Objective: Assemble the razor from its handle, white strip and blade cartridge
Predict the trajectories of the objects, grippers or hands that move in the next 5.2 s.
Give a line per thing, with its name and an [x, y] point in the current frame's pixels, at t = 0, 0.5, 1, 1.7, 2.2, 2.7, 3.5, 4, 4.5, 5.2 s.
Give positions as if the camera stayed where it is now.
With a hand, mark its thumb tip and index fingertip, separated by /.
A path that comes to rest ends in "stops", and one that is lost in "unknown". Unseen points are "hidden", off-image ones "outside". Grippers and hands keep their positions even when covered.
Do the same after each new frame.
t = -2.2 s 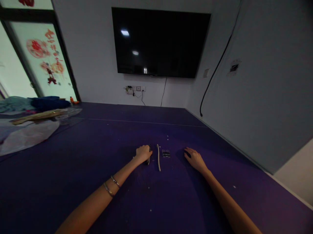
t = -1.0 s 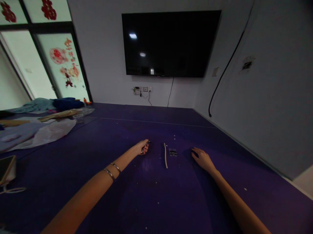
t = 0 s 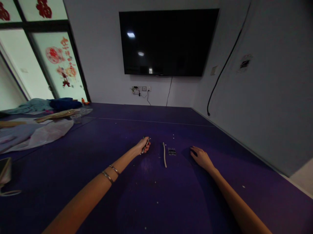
black and silver razor handle: [146, 145] [154, 141] [159, 145] [158, 145] [159, 145] [161, 143] stops
long white brush-like strip: [164, 155] [164, 155] [164, 155] [164, 155] [174, 137] [180, 136] [177, 139] [175, 142] [177, 139] [176, 140]
left hand: [149, 138]/[150, 144] [156, 138]/[158, 141] [163, 142]/[161, 142] [163, 142]/[159, 141] [164, 144]/[160, 142] [166, 145]/[162, 144] [169, 148]/[165, 146] stops

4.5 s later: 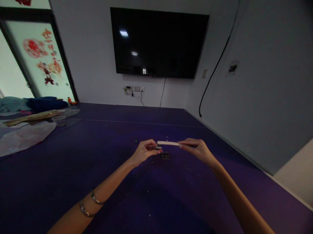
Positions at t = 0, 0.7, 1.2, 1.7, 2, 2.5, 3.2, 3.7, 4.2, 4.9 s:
left hand: [161, 153]/[157, 150] [162, 153]/[158, 150] [162, 154]/[158, 151] [161, 154]/[158, 151] [161, 154]/[158, 151] [162, 155]/[158, 151] [162, 154]/[159, 150] [162, 154]/[159, 150] [162, 154]/[158, 151] [157, 144]/[155, 144]
right hand: [181, 147]/[177, 145] [180, 147]/[176, 145] [181, 148]/[176, 146] [182, 148]/[178, 145] [182, 148]/[177, 145] [182, 148]/[178, 145] [184, 149]/[180, 147] [184, 149]/[179, 147] [185, 148]/[181, 146] [174, 146]/[171, 145]

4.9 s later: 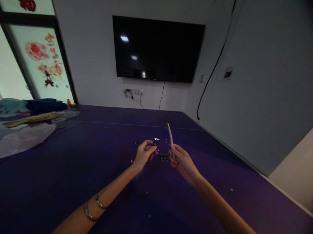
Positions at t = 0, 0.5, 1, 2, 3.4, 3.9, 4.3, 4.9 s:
long white brush-like strip: [171, 140] [161, 158] [168, 162] [165, 163] [168, 158] [165, 163] [166, 163] [186, 136]
left hand: [157, 145]/[155, 145] [153, 144]/[156, 149] [157, 146]/[160, 151] [157, 148]/[159, 150] [159, 150]/[160, 150] [160, 151]/[160, 150] [160, 151]/[160, 150] [157, 147]/[161, 146]
right hand: [173, 147]/[171, 146] [164, 170]/[164, 172] [169, 170]/[163, 173] [167, 171]/[163, 174] [167, 169]/[164, 172] [166, 170]/[163, 174] [166, 171]/[162, 175] [186, 141]/[183, 141]

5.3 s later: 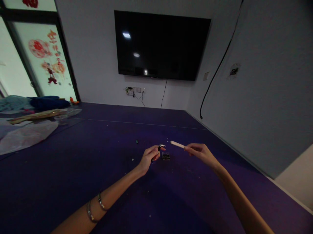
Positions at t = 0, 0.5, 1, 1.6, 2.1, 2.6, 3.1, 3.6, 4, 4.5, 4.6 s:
black and silver razor handle: [158, 152] [159, 155] [161, 158] [162, 159] [160, 158] [158, 156] [157, 157] [157, 155] [156, 153] stops
long white brush-like strip: [179, 146] [175, 152] [174, 151] [174, 151] [178, 146] [170, 157] [171, 153] [171, 156] [174, 151] [165, 151] [165, 151]
left hand: [158, 147]/[164, 150] [160, 150]/[165, 156] [163, 155]/[164, 162] [164, 155]/[163, 164] [160, 153]/[165, 160] [159, 154]/[164, 160] [159, 153]/[164, 158] [158, 151]/[163, 156] [157, 149]/[162, 154] [159, 148]/[162, 151] [159, 147]/[162, 151]
right hand: [185, 148]/[186, 153] [182, 152]/[182, 157] [180, 152]/[181, 156] [180, 152]/[181, 156] [186, 148]/[185, 153] [181, 156]/[179, 156] [181, 153]/[179, 155] [181, 154]/[180, 157] [182, 154]/[181, 158] [167, 160]/[164, 165] [166, 162]/[162, 167]

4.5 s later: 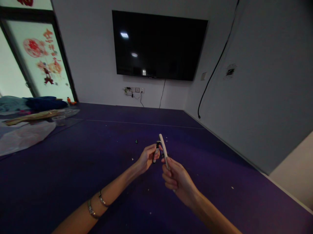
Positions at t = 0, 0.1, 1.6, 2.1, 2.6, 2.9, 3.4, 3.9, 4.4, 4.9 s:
black and silver razor handle: [156, 151] [156, 151] [158, 154] [157, 153] [154, 154] [155, 156] stops
long white brush-like strip: [164, 150] [164, 150] [164, 157] [163, 160] [166, 133] [164, 144] [164, 146] [163, 146] [165, 146] [166, 147]
left hand: [158, 147]/[161, 150] [158, 147]/[161, 150] [160, 149]/[161, 152] [159, 147]/[159, 151] [153, 146]/[157, 150] [154, 150]/[157, 153] [156, 153]/[159, 156] [156, 154]/[159, 156] unknown
right hand: [167, 159]/[163, 164] [165, 160]/[162, 166] [166, 165]/[162, 175] [165, 166]/[161, 174] [170, 141]/[167, 143] [169, 145]/[170, 151] [170, 147]/[171, 153] [170, 147]/[171, 152] [172, 147]/[173, 153] [173, 147]/[174, 154]

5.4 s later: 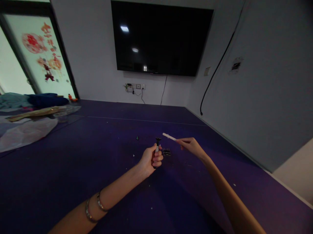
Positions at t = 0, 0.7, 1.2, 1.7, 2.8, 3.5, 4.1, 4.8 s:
black and silver razor handle: [156, 151] [152, 138] [153, 139] [154, 141] [155, 145] [155, 145] [155, 146] [161, 149]
long white brush-like strip: [171, 138] [171, 131] [167, 159] [162, 164] stops
dark blade cartridge: [167, 150] [167, 150] [167, 150] [167, 150] [166, 150] [166, 146] [167, 144] [162, 139]
left hand: [157, 144]/[160, 148] [153, 132]/[157, 137] [154, 133]/[158, 137] [156, 134]/[159, 139] [156, 140]/[158, 144] [157, 141]/[159, 145] [156, 141]/[160, 146] [164, 153]/[163, 151]
right hand: [177, 141]/[176, 144] [175, 139]/[173, 138] [166, 155]/[167, 161] [162, 160]/[164, 163] [168, 151]/[166, 151] [170, 147]/[167, 147] [171, 146]/[167, 144] [167, 141]/[163, 136]

